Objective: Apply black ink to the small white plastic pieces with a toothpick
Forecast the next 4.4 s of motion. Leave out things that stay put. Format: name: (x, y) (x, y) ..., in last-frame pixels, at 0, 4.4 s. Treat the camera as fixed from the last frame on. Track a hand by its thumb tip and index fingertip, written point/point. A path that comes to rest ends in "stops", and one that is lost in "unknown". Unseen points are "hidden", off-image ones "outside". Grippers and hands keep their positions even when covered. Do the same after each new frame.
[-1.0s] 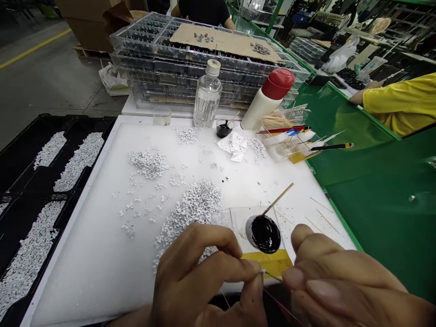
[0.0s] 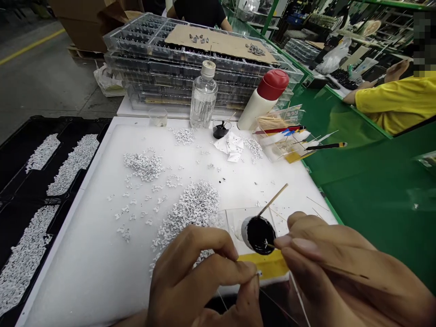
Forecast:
ink-tipped wooden toothpick: (322, 263) (313, 257)
left hand: (225, 258)/(242, 274) (282, 245)/(262, 245)
right hand: (263, 265)/(291, 252) (268, 239)/(277, 241)

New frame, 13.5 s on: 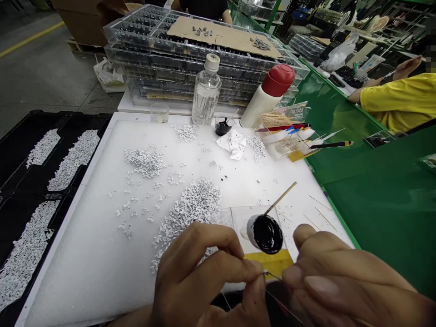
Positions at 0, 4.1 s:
left hand: (234, 258)/(247, 274) (149, 227)/(155, 237)

